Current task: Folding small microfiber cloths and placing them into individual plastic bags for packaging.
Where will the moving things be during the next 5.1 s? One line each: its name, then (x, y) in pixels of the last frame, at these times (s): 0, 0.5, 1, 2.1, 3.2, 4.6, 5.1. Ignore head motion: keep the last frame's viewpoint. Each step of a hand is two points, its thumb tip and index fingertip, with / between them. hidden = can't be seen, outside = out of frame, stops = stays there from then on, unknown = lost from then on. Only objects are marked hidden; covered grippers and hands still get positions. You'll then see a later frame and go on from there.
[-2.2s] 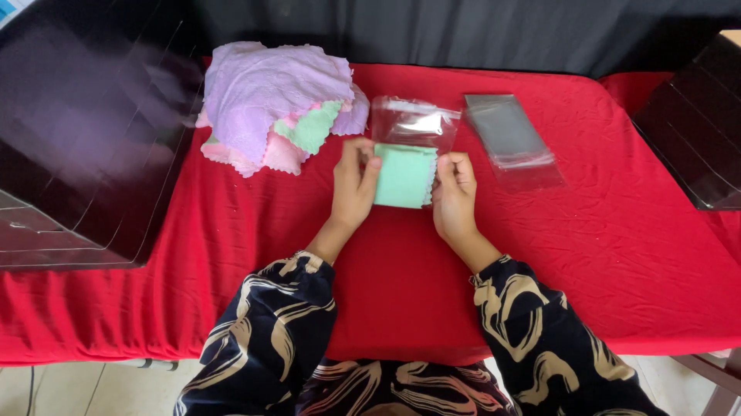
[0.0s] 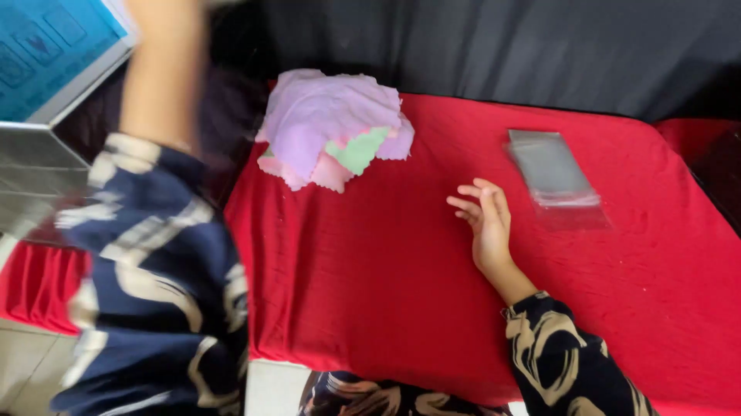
lilac and pink microfiber cloth: (318, 122) (318, 122) (327, 109) (406, 146) (406, 148) (422, 227) (425, 216)
right hand: (488, 194)/(476, 186) (478, 193)/(465, 186) (477, 188)/(462, 183) (481, 127)/(472, 121) (431, 180)/(447, 166) (478, 207)/(492, 205) (494, 207)/(486, 197)

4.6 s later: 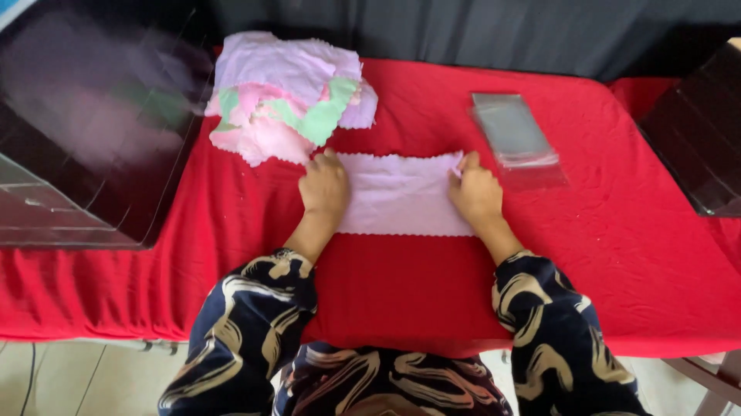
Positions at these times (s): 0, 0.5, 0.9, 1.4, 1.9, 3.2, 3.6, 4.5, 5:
left hand: (332, 172)/(326, 165) (328, 166)/(334, 153) (359, 177)/(358, 144) (362, 181)/(358, 159) (331, 172)/(326, 147) (332, 183)/(340, 161) (331, 185)/(340, 164) (442, 184)/(436, 166) (353, 168)/(339, 149)
right hand: (451, 172)/(465, 170) (467, 172)/(459, 162) (432, 172)/(434, 144) (411, 175)/(427, 157) (462, 167)/(477, 168) (439, 173)/(455, 157) (356, 184)/(365, 155) (443, 178)/(457, 157) (443, 172)/(457, 156)

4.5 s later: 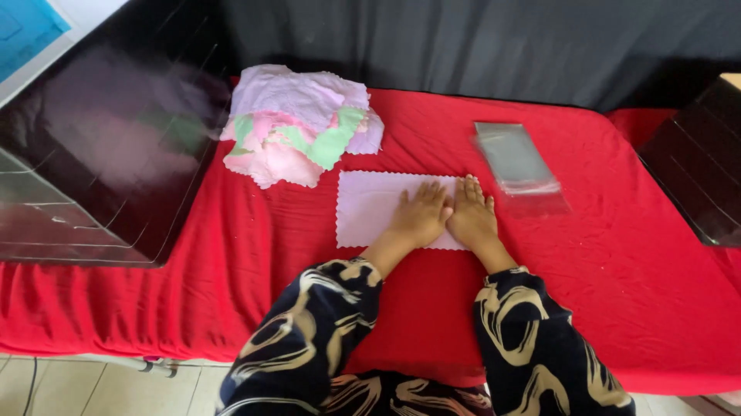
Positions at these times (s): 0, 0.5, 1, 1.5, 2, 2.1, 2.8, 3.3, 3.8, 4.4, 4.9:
lilac and pink microfiber cloth: (409, 209) (409, 209) (409, 209) (409, 209) (409, 209) (409, 209) (409, 209) (409, 209) (408, 207) (416, 177) (415, 199)
left hand: (445, 206)/(439, 189) (359, 189)/(346, 171) (409, 208)/(411, 192) (380, 188)/(372, 173) (398, 195)/(401, 180) (383, 188)/(382, 173) (390, 196)/(393, 178) (399, 205)/(397, 183) (349, 181)/(340, 167) (342, 145)/(345, 141) (350, 220)/(348, 213)
right hand: (446, 201)/(460, 181) (446, 195)/(460, 180) (421, 204)/(423, 184) (451, 190)/(461, 172) (428, 203)/(434, 180) (432, 201)/(440, 181) (435, 198)/(444, 179) (425, 204)/(429, 181) (456, 187)/(466, 174) (492, 161)/(501, 153) (485, 230)/(484, 218)

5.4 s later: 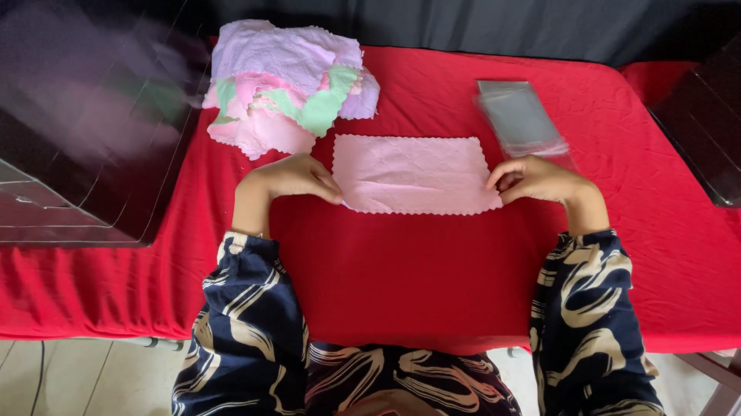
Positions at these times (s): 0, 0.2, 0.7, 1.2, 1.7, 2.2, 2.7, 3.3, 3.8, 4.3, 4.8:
lilac and pink microfiber cloth: (413, 174) (415, 179) (415, 179) (415, 179) (415, 179) (415, 179) (415, 179) (415, 179) (407, 178) (430, 183) (432, 177)
left hand: (341, 197)/(339, 191) (342, 185)/(343, 168) (346, 200)/(343, 160) (346, 189)/(342, 159) (339, 184)/(341, 157) (339, 179)/(341, 156) (353, 204)/(351, 161) (344, 166)/(328, 161) (352, 169)/(341, 165) (407, 181)/(398, 166) (409, 210)/(405, 198)
right hand: (497, 203)/(489, 187) (459, 147)/(456, 130) (379, 168)/(387, 143) (436, 161)/(452, 142) (383, 176)/(383, 151) (451, 163)/(465, 145) (371, 176)/(384, 150) (445, 164)/(466, 146) (446, 166)/(457, 143) (400, 156)/(410, 129) (408, 159)/(413, 131)

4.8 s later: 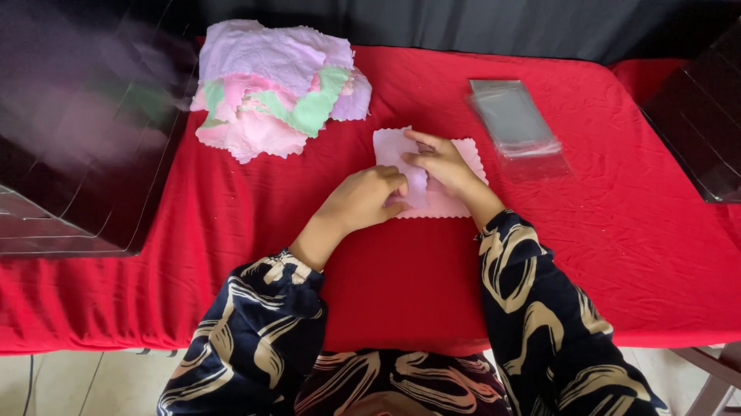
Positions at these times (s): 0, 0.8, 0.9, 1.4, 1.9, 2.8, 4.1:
left hand: (402, 210)/(397, 198) (397, 215)/(400, 213) (396, 213)/(401, 213) (400, 194)/(400, 180) (403, 179)/(386, 146) (397, 221)/(378, 158) (395, 216)/(379, 165)
right hand: (400, 158)/(405, 129) (423, 171)/(420, 135) (424, 173)/(421, 137) (425, 173)/(417, 142) (418, 174)/(416, 144) (389, 159)/(385, 137) (406, 160)/(402, 139)

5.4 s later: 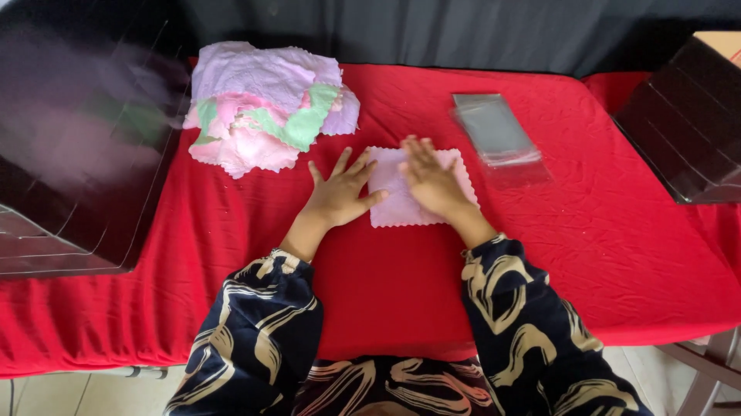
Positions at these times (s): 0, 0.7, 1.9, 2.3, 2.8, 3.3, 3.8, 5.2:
lilac and pink microfiber cloth: (417, 187) (417, 187) (399, 181) (397, 176) (395, 179) (394, 179) (398, 180) (399, 184)
left hand: (388, 199)/(378, 169) (395, 220)/(379, 173) (396, 173)/(405, 167) (391, 154)/(395, 150) (380, 153)/(378, 154) (381, 175)/(380, 158) (389, 172)/(387, 152) (401, 215)/(386, 175)
right hand: (403, 167)/(404, 144) (426, 166)/(431, 149) (406, 192)/(413, 186) (393, 209)/(396, 201) (378, 215)/(373, 203) (379, 224)/(379, 209) (387, 216)/(385, 211) (413, 186)/(401, 176)

